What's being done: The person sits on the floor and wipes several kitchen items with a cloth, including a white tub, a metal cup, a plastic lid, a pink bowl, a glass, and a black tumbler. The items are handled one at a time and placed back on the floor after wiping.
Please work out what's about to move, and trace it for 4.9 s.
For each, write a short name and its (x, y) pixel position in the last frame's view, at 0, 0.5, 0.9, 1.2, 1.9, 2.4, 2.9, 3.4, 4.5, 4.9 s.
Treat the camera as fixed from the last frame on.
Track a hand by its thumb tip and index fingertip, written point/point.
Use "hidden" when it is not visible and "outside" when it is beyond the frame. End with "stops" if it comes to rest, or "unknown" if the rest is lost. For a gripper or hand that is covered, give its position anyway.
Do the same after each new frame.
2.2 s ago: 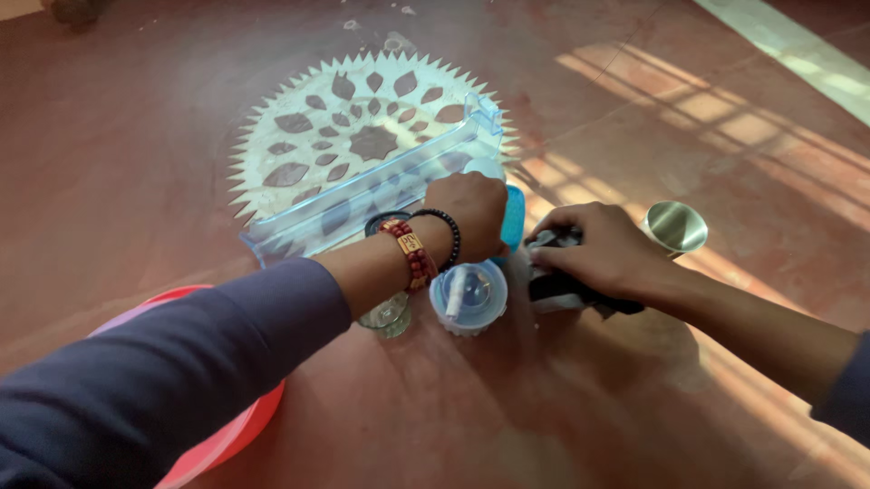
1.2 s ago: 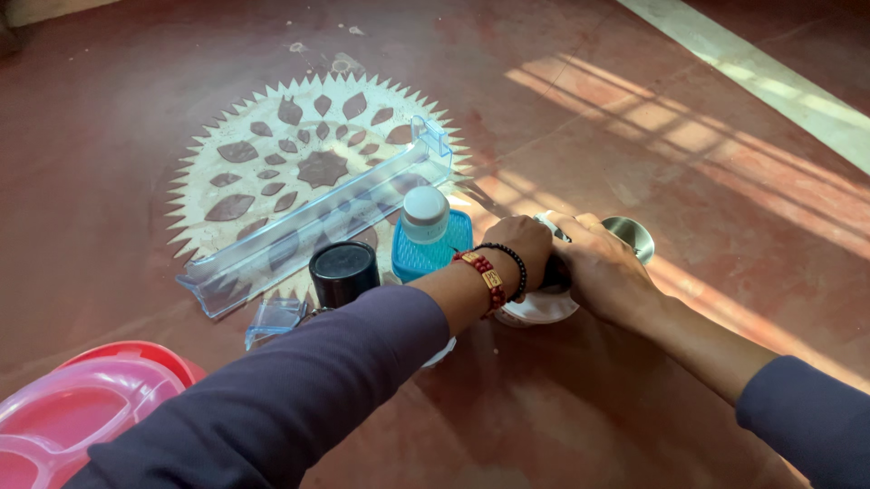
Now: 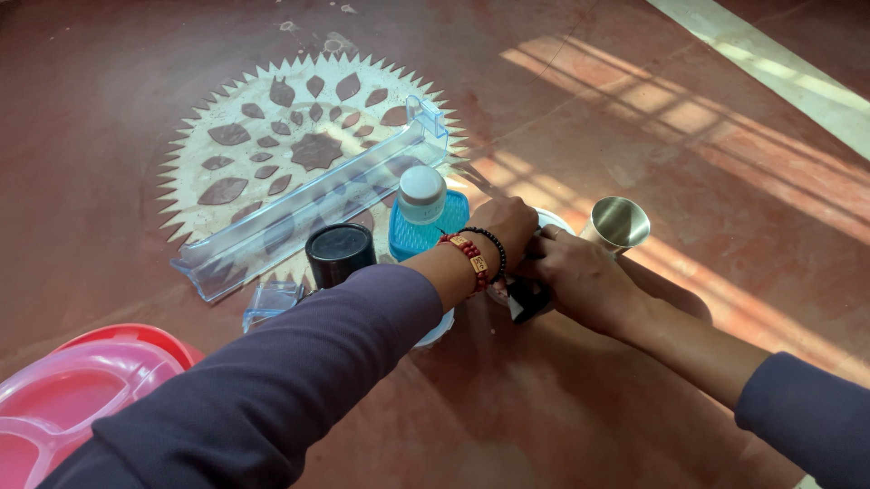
black and grey striped cloth: (530, 288) (534, 272) (534, 257) (529, 272) (540, 238) (540, 245) (565, 255) (585, 274) (646, 187) (657, 172)
white lidded tub with red lettering: (519, 278) (520, 281) (521, 283) (518, 283) (520, 285) (526, 282) (531, 274) (541, 264) (595, 240) (589, 223)
left hand: (515, 252)/(517, 240) (514, 255)/(527, 226) (493, 280)/(513, 230) (504, 263)/(514, 225) (501, 273)/(514, 242) (502, 258)/(516, 233) (522, 287)/(523, 234) (528, 324)/(532, 214) (630, 211)/(608, 228) (623, 187)/(612, 202)
right hand: (536, 281)/(512, 273) (549, 255)/(538, 247) (558, 255)/(553, 249) (561, 274)/(560, 268) (526, 282)/(532, 220) (551, 253)/(531, 233) (559, 244)/(546, 210) (575, 240)/(566, 239) (661, 146)/(608, 173) (668, 139)/(638, 163)

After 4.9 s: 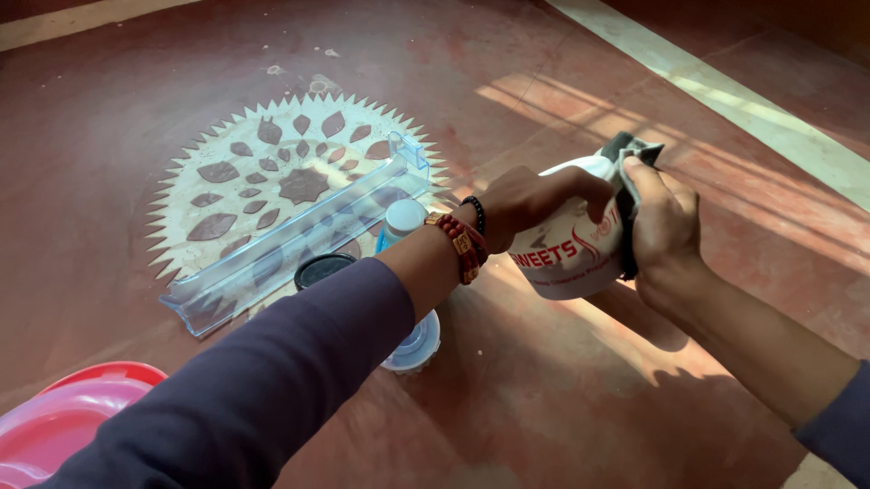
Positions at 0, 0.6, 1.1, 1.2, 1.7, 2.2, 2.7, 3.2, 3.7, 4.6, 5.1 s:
black and grey striped cloth: (627, 190) (621, 196) (623, 231) (621, 231) (606, 265) (589, 276) (588, 283) (581, 265) (568, 265) (592, 241) (633, 233)
white lidded tub with red lettering: (568, 238) (572, 229) (568, 225) (568, 226) (557, 223) (536, 265) (532, 274) (528, 286) (523, 281) (503, 286) (503, 286)
left hand: (597, 204)/(588, 218) (595, 202)/(583, 222) (590, 196)/(589, 210) (593, 193)/(576, 216) (590, 222)/(497, 175) (556, 302)/(512, 201) (525, 320)/(519, 217) (510, 327)/(518, 238) (506, 321)/(515, 229) (549, 236)/(527, 223) (590, 244)/(592, 239)
right hand: (635, 160)/(609, 182) (632, 164)/(612, 185) (620, 190)/(600, 192) (619, 193)/(602, 194) (606, 230)/(597, 224) (590, 242)/(588, 238) (589, 261)/(580, 256) (590, 254)/(580, 247) (567, 250)/(555, 239) (595, 217)/(582, 211) (643, 212)/(636, 208)

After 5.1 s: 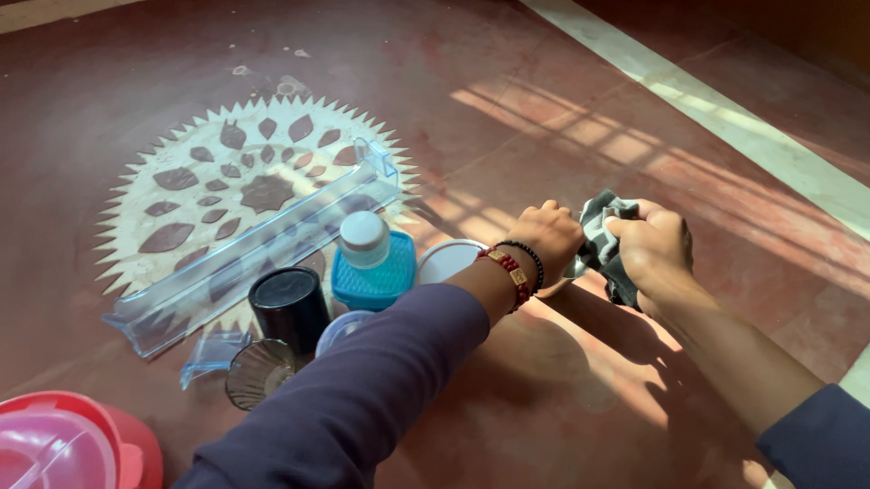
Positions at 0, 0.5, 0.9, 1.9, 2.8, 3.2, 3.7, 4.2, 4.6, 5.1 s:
black and grey striped cloth: (604, 244) (615, 245) (651, 180) (563, 305) (535, 237) (565, 243) (563, 231) (568, 248) (570, 243) (536, 218)
steel cup: (571, 266) (582, 258) (591, 225) (537, 220) (514, 200) (520, 186) (514, 254) (510, 246) (508, 218) (479, 198)
left hand: (563, 254)/(565, 249) (572, 253)/(563, 258) (579, 168)/(570, 176) (507, 153)/(524, 178) (471, 146)/(487, 168) (544, 204)/(543, 204) (521, 195)/(522, 199) (516, 184)/(523, 185) (522, 213)/(510, 184) (437, 174)/(481, 206)
right hand: (612, 223)/(606, 219) (640, 202)/(616, 215) (671, 152)/(657, 161) (554, 197)/(514, 226) (534, 174)/(528, 166) (568, 203)/(546, 209) (570, 208)/(547, 185) (562, 177)/(548, 204) (576, 179)/(563, 184) (525, 204)/(523, 175)

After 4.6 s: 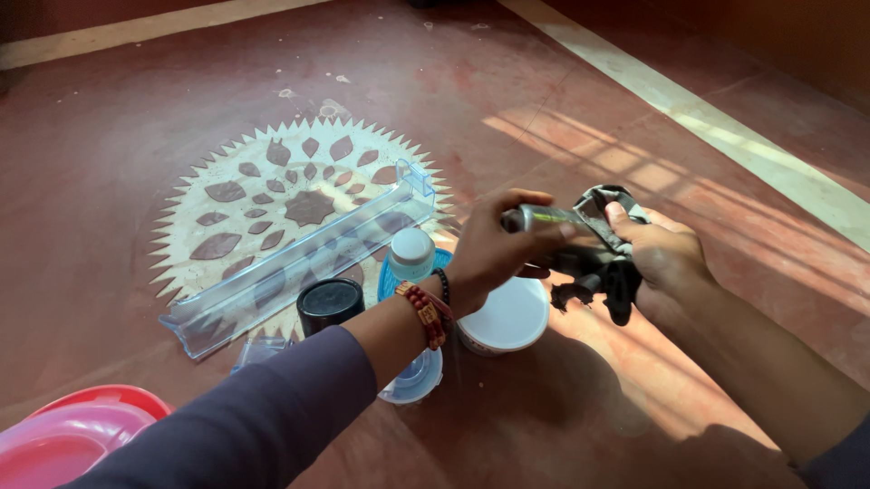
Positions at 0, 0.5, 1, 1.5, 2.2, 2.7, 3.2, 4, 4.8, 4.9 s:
black and grey striped cloth: (608, 265) (584, 238) (604, 263) (637, 284) (624, 272) (611, 294) (607, 302) (616, 277) (533, 222) (544, 235)
steel cup: (557, 236) (527, 217) (540, 224) (582, 258) (595, 296) (593, 310) (588, 317) (595, 310) (608, 351) (608, 351)
left hand: (568, 232)/(554, 206) (482, 194)/(521, 226) (521, 189)/(515, 216) (561, 280)/(577, 228) (592, 239)/(595, 267) (598, 269)/(600, 290) (590, 280)/(588, 299) (597, 241)/(595, 280) (510, 179)/(508, 146) (498, 190)/(497, 163)
right hand: (617, 205)/(602, 209) (573, 224)/(573, 197) (597, 233)/(602, 203) (627, 233)/(612, 235) (619, 288)/(614, 261) (616, 314)/(604, 278) (577, 329)/(589, 286) (589, 286)/(595, 266) (518, 152)/(516, 150) (507, 173)/(509, 171)

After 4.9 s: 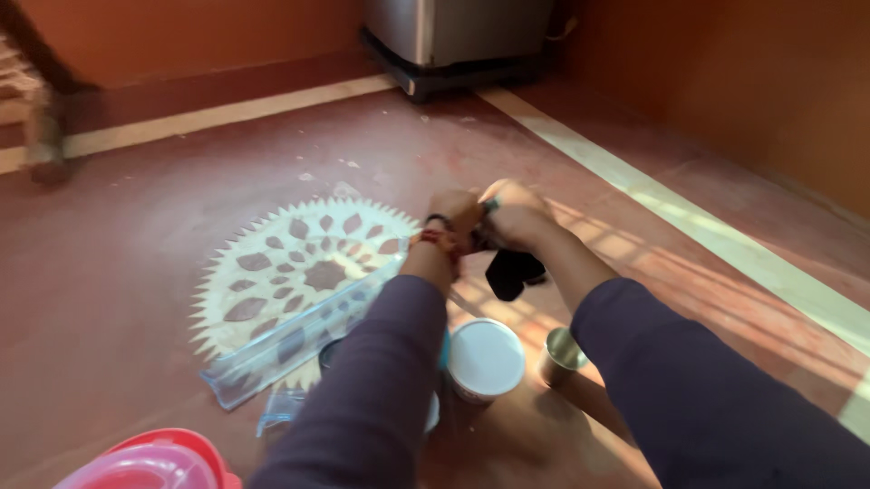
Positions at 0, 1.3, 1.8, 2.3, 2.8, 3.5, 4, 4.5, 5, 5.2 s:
black and grey striped cloth: (510, 266) (517, 222) (521, 169) (487, 221) (482, 267) (508, 253) (517, 240) (503, 240) (511, 223) (517, 216)
left hand: (470, 230)/(468, 207) (482, 174)/(476, 193) (491, 197)/(473, 219) (450, 168)/(463, 154) (494, 182)/(509, 178) (503, 168)/(497, 217) (505, 175)/(503, 159) (500, 174)/(514, 162) (528, 151)/(496, 139) (540, 158)/(509, 142)
right hand: (474, 216)/(475, 214) (510, 176)/(507, 165) (519, 108)/(519, 99) (502, 175)/(506, 170) (496, 222)/(485, 186) (529, 156)/(520, 140) (548, 179)/(542, 170) (517, 210)/(522, 181) (526, 178)/(525, 184) (549, 163)/(526, 165)

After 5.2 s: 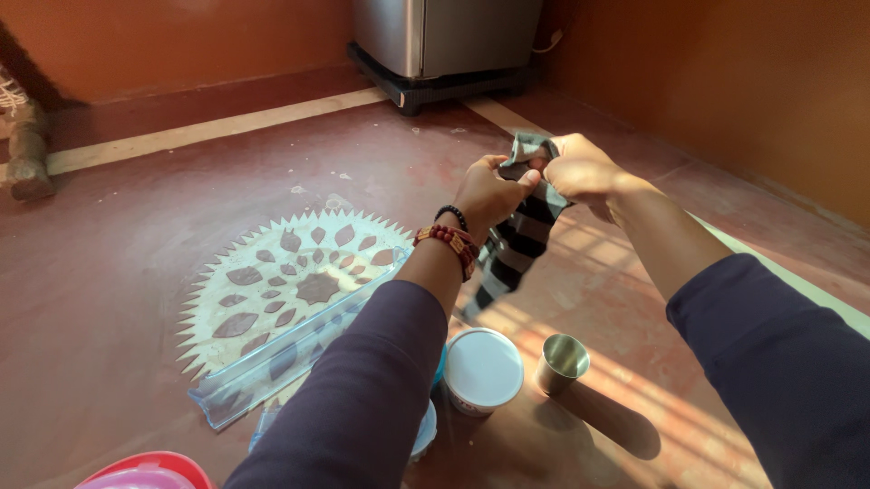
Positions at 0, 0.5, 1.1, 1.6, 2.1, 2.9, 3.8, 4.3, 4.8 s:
black and grey striped cloth: (521, 228) (537, 214) (552, 192) (534, 228) (515, 242) (497, 227) (520, 217) (513, 218) (524, 199)
left hand: (541, 173)/(511, 159) (562, 174)/(553, 186) (550, 173)/(545, 207) (547, 190)/(538, 193) (500, 214)/(511, 205) (487, 186)/(486, 190) (483, 146)/(496, 177) (519, 141)/(523, 169) (516, 199)/(504, 216)
right hand: (550, 178)/(529, 179) (546, 134)/(546, 142) (581, 115)/(576, 121) (526, 149)/(525, 151) (558, 178)/(522, 166) (534, 178)/(518, 173) (520, 160)/(527, 165) (516, 151)/(524, 151) (542, 126)/(556, 140)

